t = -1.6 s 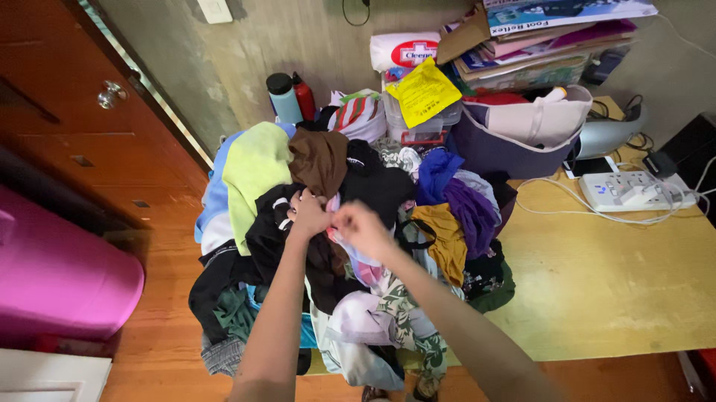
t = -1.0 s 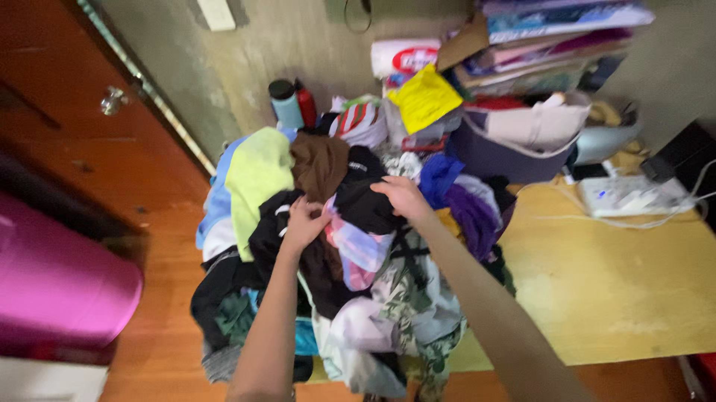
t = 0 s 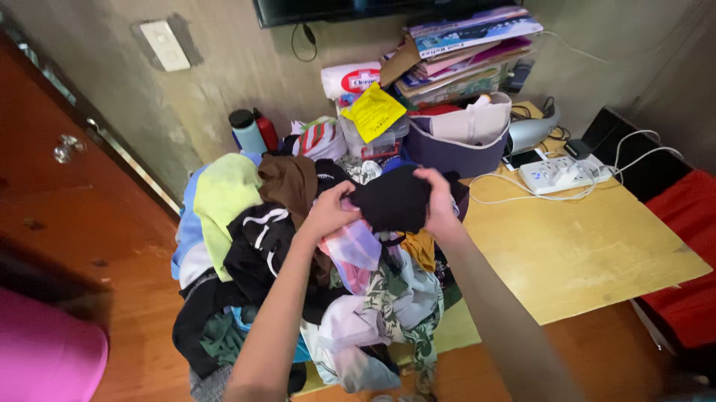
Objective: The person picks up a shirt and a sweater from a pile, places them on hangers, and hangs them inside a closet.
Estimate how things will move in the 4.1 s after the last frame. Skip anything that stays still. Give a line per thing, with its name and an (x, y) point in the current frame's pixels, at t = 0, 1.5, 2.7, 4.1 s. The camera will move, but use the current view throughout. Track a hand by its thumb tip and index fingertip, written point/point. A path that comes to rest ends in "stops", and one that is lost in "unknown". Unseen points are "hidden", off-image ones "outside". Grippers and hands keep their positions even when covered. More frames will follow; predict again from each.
black shirt with yellow print: (394, 199) (464, 205) (572, 308) (583, 269)
pink and lavender tie-dye garment: (352, 250) (363, 238) stops
left hand: (356, 213)/(352, 196) (421, 207)/(410, 206) (559, 315)/(551, 289) (548, 272)/(547, 274)
right hand: (423, 169)/(408, 173) (502, 195)/(486, 196) (616, 316)/(626, 299) (565, 295)/(575, 290)

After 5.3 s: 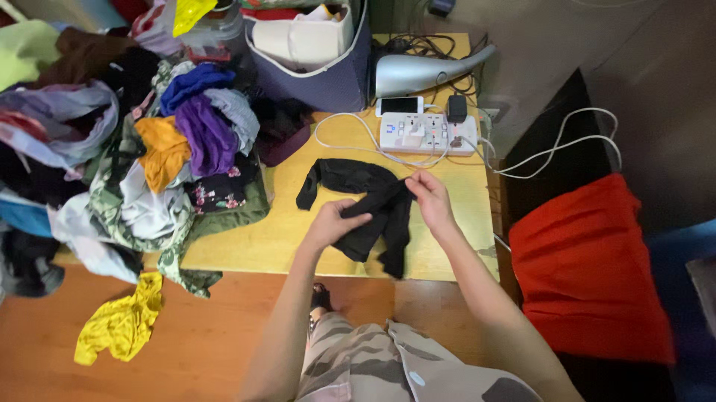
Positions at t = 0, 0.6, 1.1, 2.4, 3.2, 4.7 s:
black shirt with yellow print: (369, 207) (372, 199) (308, 190) (310, 191) (324, 180) (341, 204)
left hand: (366, 217)/(362, 216) (340, 176)/(345, 177) (266, 168)/(284, 162) (341, 204)/(334, 192) (260, 150)/(271, 161) (344, 186)/(351, 195)
right hand: (409, 182)/(413, 190) (401, 185)/(401, 176) (319, 143)/(311, 133) (359, 169)/(352, 170) (402, 153)/(400, 161) (365, 186)/(367, 194)

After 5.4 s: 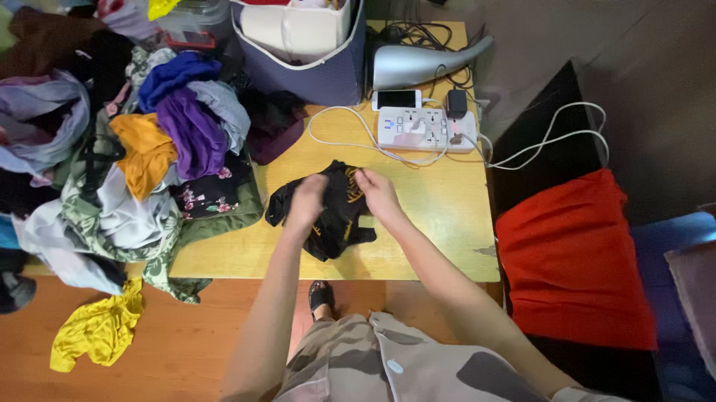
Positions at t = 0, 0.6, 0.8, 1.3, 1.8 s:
left hand: (320, 182)/(327, 183) (335, 174)/(336, 174) (364, 179)/(356, 179) (329, 199)/(327, 185) (296, 189)/(299, 167)
right hand: (353, 177)/(357, 183) (371, 203)/(378, 169) (366, 193)/(365, 183) (376, 198)/(387, 172) (368, 168)/(361, 158)

